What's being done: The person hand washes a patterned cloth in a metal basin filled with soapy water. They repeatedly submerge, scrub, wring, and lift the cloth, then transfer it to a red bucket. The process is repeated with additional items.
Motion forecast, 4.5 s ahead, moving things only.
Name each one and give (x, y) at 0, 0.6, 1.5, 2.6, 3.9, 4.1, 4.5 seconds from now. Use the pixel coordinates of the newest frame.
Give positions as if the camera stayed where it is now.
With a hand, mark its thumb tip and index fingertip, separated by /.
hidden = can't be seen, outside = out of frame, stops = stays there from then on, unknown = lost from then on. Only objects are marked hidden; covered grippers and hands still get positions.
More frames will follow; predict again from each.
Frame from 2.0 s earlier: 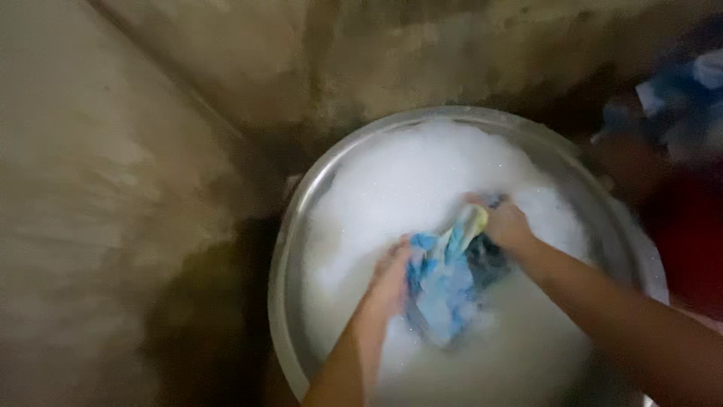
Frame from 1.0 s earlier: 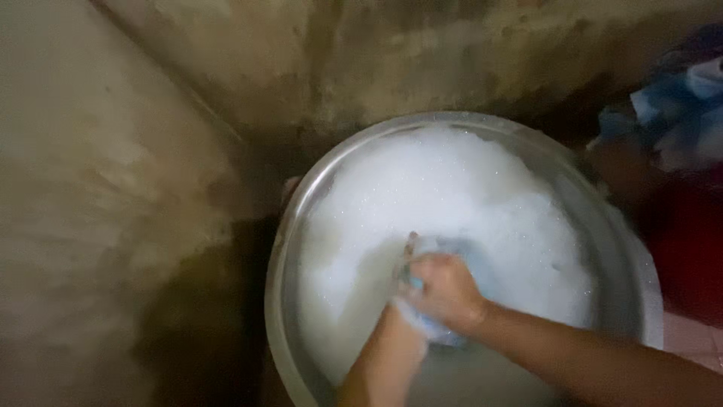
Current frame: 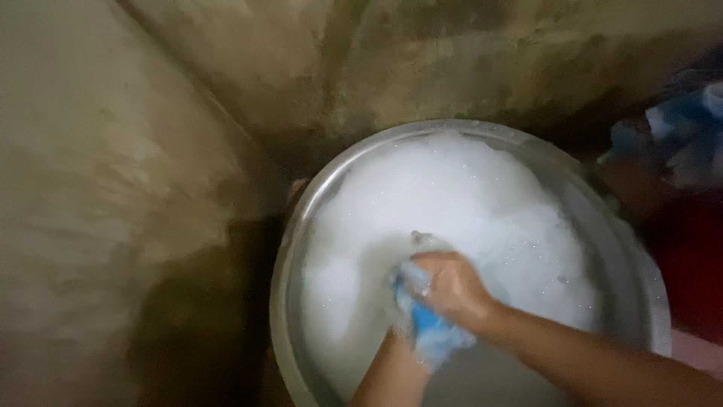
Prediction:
blue multicolored patterned cloth: (427, 311) (440, 279) (434, 279) (450, 283) (434, 276) (448, 290) (446, 303)
left hand: (431, 270)/(450, 269) (382, 251)/(371, 241) (423, 257)/(451, 263) (425, 254)/(443, 256) (424, 237)/(445, 225) (438, 252)/(458, 247) (408, 322)/(397, 306)
right hand: (416, 275)/(411, 263) (477, 245)/(490, 230) (414, 269)/(425, 280) (424, 254)/(427, 257) (419, 263)/(415, 250) (419, 264)/(417, 257) (476, 284)/(480, 255)

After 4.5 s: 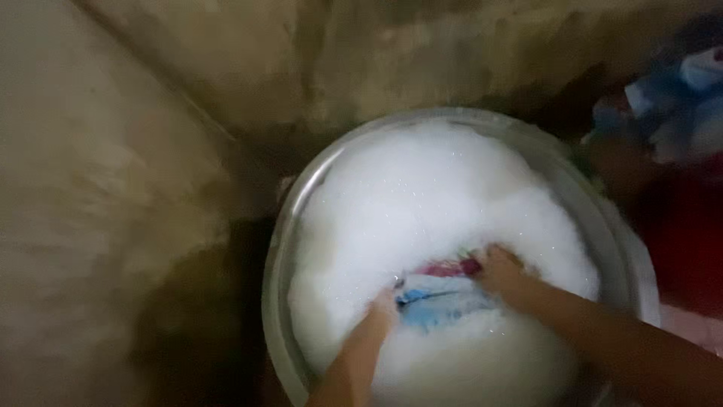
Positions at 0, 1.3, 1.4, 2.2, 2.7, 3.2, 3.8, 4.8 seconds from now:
blue multicolored patterned cloth: (443, 294) (444, 293) (442, 293) (417, 253) (436, 261) (439, 253) (440, 252) (448, 248)
left hand: (406, 315)/(395, 299) (434, 301)/(421, 295) (407, 311)/(393, 304) (394, 232)/(415, 236) (429, 255)/(434, 263) (411, 242)/(430, 248) (384, 231)/(401, 230) (423, 211)/(446, 226)
right hand: (473, 274)/(475, 244) (458, 271)/(464, 251) (471, 287)/(475, 256) (400, 243)/(401, 235) (455, 228)/(465, 238) (443, 234)/(436, 234) (475, 204)/(459, 222) (443, 228)/(453, 258)

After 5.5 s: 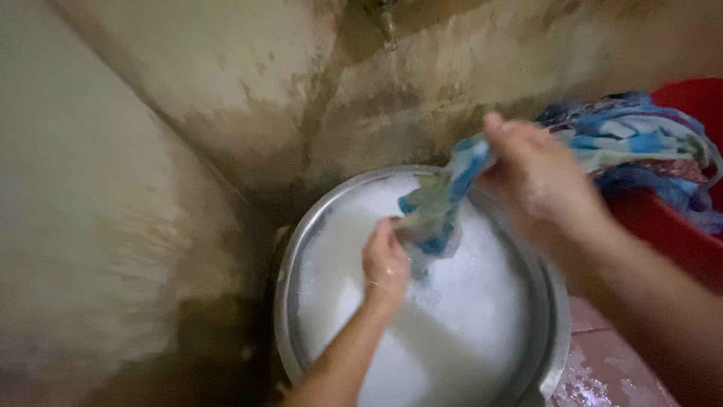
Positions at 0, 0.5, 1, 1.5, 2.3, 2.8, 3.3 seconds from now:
blue multicolored patterned cloth: (441, 201) (437, 276) (430, 283) (424, 279) (428, 315) (454, 263) (430, 278)
left hand: (402, 232)/(405, 224) (415, 305)/(394, 282) (425, 265)/(422, 265) (404, 234)/(429, 238) (396, 372)/(387, 362) (404, 282)/(391, 265) (418, 256)/(450, 255)
right hand: (493, 126)/(483, 152) (469, 273)/(474, 251) (442, 298)/(437, 272) (433, 264)/(425, 254) (459, 342)/(456, 332) (532, 221)/(515, 223) (414, 253)/(428, 261)

